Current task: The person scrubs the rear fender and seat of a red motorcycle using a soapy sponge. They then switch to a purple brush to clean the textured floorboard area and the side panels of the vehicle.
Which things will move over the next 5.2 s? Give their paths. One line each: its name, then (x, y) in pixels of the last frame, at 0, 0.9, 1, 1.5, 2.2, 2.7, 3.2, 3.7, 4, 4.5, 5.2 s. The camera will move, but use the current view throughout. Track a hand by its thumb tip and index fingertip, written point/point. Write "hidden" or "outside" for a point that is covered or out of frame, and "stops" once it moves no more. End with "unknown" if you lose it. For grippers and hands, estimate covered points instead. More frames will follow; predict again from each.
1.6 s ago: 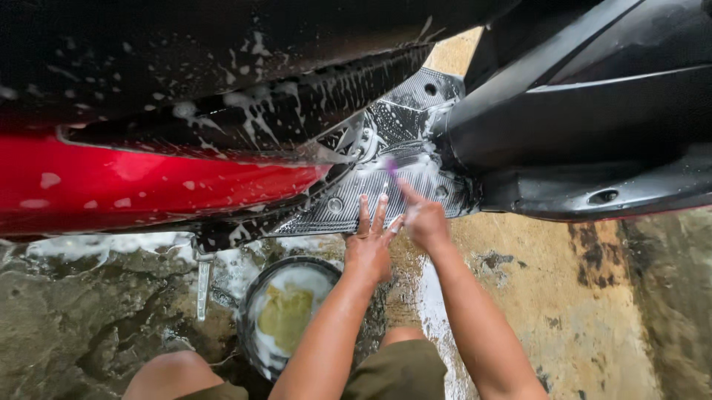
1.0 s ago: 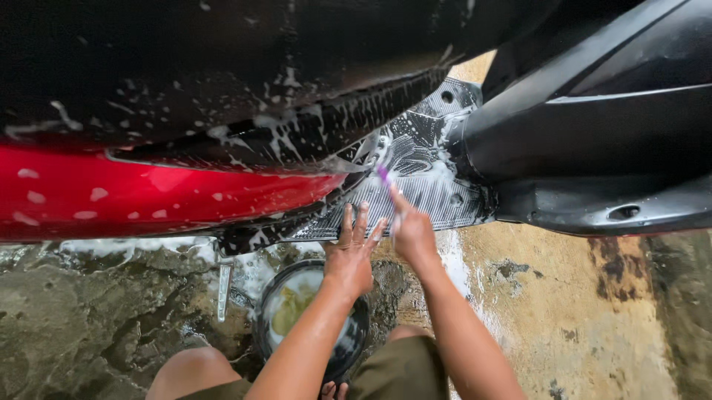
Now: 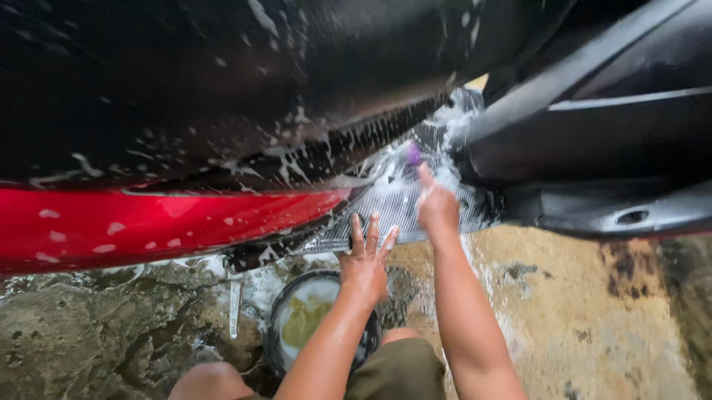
purple toothbrush: (417, 160) (470, 168) (471, 159) (497, 222) (439, 233) (472, 217) (474, 218) (474, 221) (473, 209) (422, 234) (375, 222)
left hand: (378, 288)/(396, 232) (387, 290)/(397, 230) (387, 291)/(397, 230) (388, 291)/(399, 230) (389, 291)/(400, 231) (390, 291)/(401, 230) (390, 291)/(400, 232) (354, 288)/(368, 243) (350, 285)/(370, 243) (350, 272)/(367, 239) (330, 289)/(350, 248)
right hand: (424, 197)/(417, 173) (475, 206)/(473, 180) (478, 198)/(476, 175) (494, 250)/(494, 229) (450, 269)/(447, 240) (487, 235)/(475, 225) (483, 245)/(475, 235) (474, 242)/(465, 228) (488, 225)/(479, 220) (435, 281)/(428, 244) (409, 234)/(387, 214)

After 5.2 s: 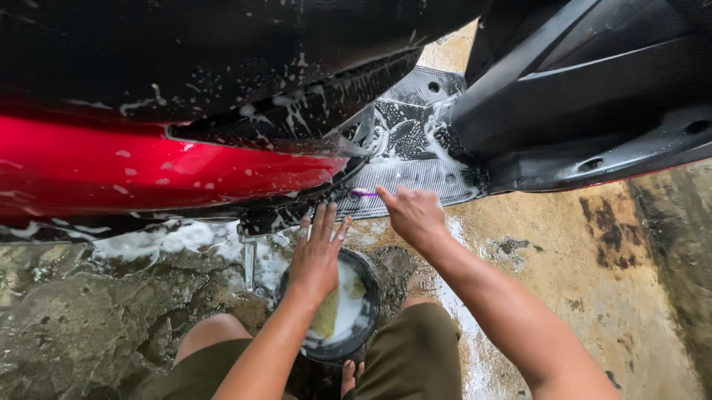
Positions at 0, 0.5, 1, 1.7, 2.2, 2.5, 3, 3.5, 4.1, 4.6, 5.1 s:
purple toothbrush: (368, 193) (366, 206) (363, 199) (355, 201) (363, 202) (367, 197) (345, 186) (355, 180) (360, 153) (373, 143) (339, 133)
left hand: (331, 256)/(347, 218) (333, 254)/(345, 217) (331, 258)/(343, 218) (332, 259)/(344, 218) (305, 274)/(306, 232) (314, 259)/(321, 218) (313, 246)/(326, 207) (305, 241)/(321, 207) (319, 252)/(333, 208) (328, 230)/(345, 190) (312, 184)/(336, 145)
right hand: (398, 202)/(379, 186) (382, 223)/(373, 218) (385, 215)/(373, 212) (374, 235)/(358, 209) (379, 239)/(365, 210) (369, 232)/(360, 205) (348, 219)/(349, 186) (349, 210)/(352, 185) (372, 169)/(361, 167) (378, 163)/(369, 161) (360, 148)/(352, 143)

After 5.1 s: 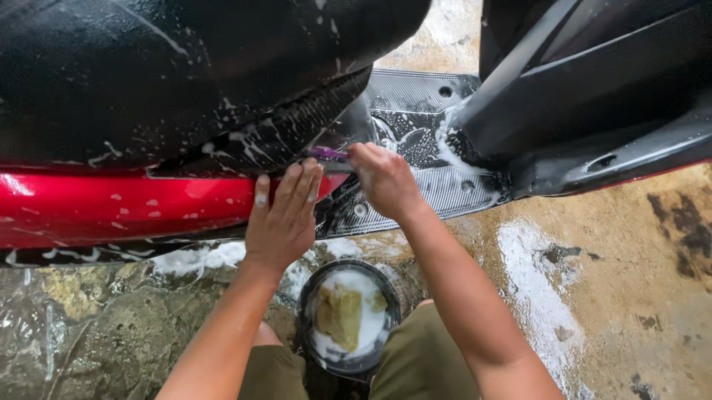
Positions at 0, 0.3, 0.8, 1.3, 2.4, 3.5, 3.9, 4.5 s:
purple toothbrush: (335, 153) (332, 155) (339, 133) (369, 169) (372, 142) (387, 162) (386, 160) (388, 135)
left hand: (303, 205)/(320, 167) (303, 204)/(323, 168) (305, 204)/(323, 167) (317, 213)/(337, 180) (351, 239)/(358, 209) (355, 242)/(363, 208) stops
right hand: (357, 165)/(349, 161) (352, 166)/(346, 167) (345, 149)/(340, 146) (376, 187)/(370, 189) (362, 170)/(357, 182) (396, 186)/(394, 179) (392, 177)/(388, 180) (401, 152)/(393, 150)

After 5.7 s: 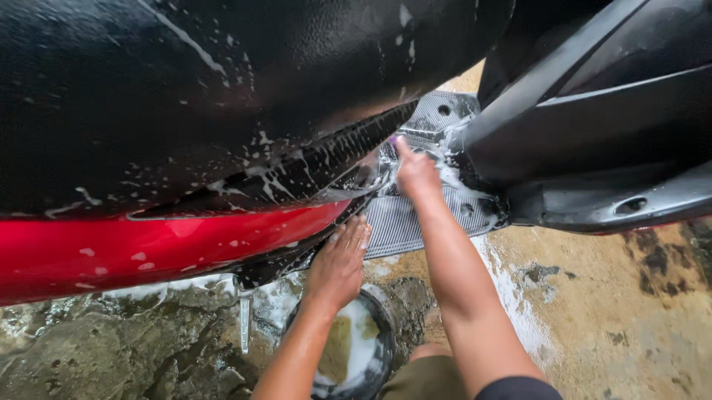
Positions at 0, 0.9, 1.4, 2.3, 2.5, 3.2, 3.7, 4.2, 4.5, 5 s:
purple toothbrush: (396, 143) (440, 230) (414, 254) (376, 252) (394, 211) (358, 258) (410, 219) (424, 229) (406, 204) (411, 253)
left hand: (359, 267)/(366, 229) (359, 265)/(371, 231) (358, 261)/(368, 224) (337, 284)/(336, 240) (320, 298)/(327, 244) (329, 291)/(324, 245) (342, 304)/(333, 245) (351, 310)/(350, 247) (356, 308)/(351, 247) (349, 291)/(351, 244)
right hand: (413, 166)/(405, 143) (449, 269)/(448, 236) (417, 292)/(414, 255) (400, 262)/(405, 265) (410, 239)/(415, 244) (384, 268)/(385, 272) (416, 243)/(424, 250) (429, 256)/(425, 258) (411, 232)/(414, 241) (437, 274)/(428, 272)

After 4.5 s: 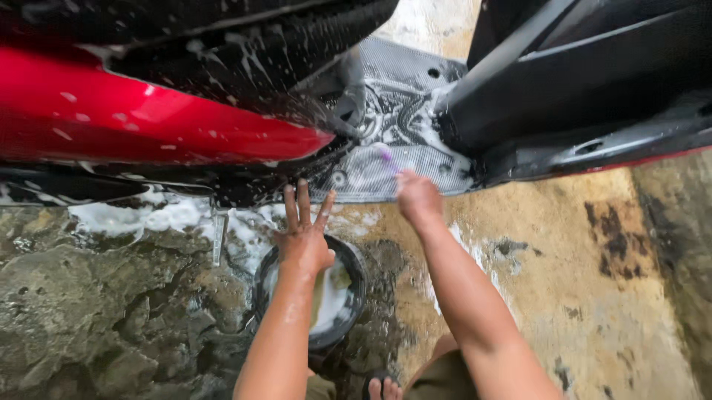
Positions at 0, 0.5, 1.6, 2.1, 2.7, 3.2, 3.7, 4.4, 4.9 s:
purple toothbrush: (389, 162) (388, 212) (425, 216) (406, 211) (335, 212) (324, 209) (342, 210) (335, 245) (391, 243)
left hand: (331, 255)/(332, 195) (326, 240)/(332, 194) (332, 252)/(337, 196) (319, 239)/(326, 195) (292, 232)/(304, 195) (277, 238)/(295, 199) (274, 243)/(294, 201) (283, 231)/(308, 201) (296, 243)/(312, 195)
right hand: (391, 189)/(393, 200) (412, 232)/(404, 231) (425, 221)/(414, 226) (398, 215)/(389, 218) (343, 215)/(336, 212) (329, 218)/(325, 218) (353, 220)/(351, 220) (352, 225)/(355, 229) (390, 226)/(395, 228)

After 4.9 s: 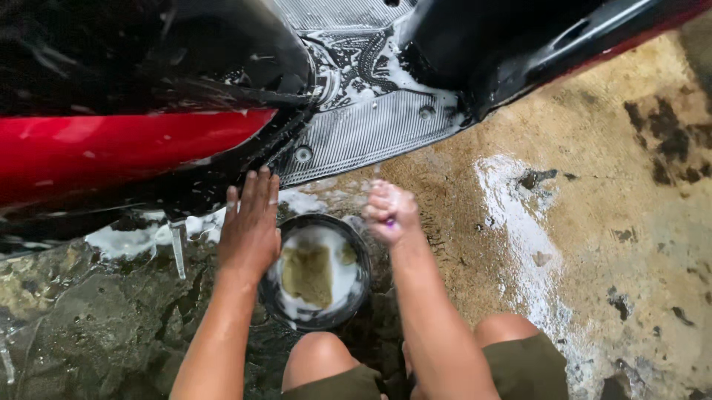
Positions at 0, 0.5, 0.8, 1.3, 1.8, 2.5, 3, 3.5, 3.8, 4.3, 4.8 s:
purple toothbrush: (385, 206) (377, 205) (401, 195) (476, 157) (464, 145) (422, 149) (323, 254) (339, 286) stops
yellow sponge: (307, 274) (307, 274) (307, 274) (307, 274) (307, 274) (307, 274) (307, 274) (318, 256) (329, 267) (327, 269) (328, 261)
left hand: (275, 231)/(274, 178) (293, 221)/(286, 166) (302, 221)/(291, 162) (305, 220)/(292, 162) (306, 219)/(291, 164) (307, 217)/(293, 163) (299, 211)/(296, 159) (304, 212)/(297, 158) (310, 226)/(310, 196) (316, 207)/(305, 162) (312, 208)/(304, 157)
right hand: (372, 189)/(378, 190) (372, 186)/(374, 184) (403, 175)/(404, 177) (472, 160)/(458, 162) (464, 172)/(460, 178) (432, 169)/(434, 175) (342, 280)/(335, 261) (310, 281)/(310, 266) (312, 272)/(317, 260) (330, 243)/(326, 243) (314, 252)/(317, 236)

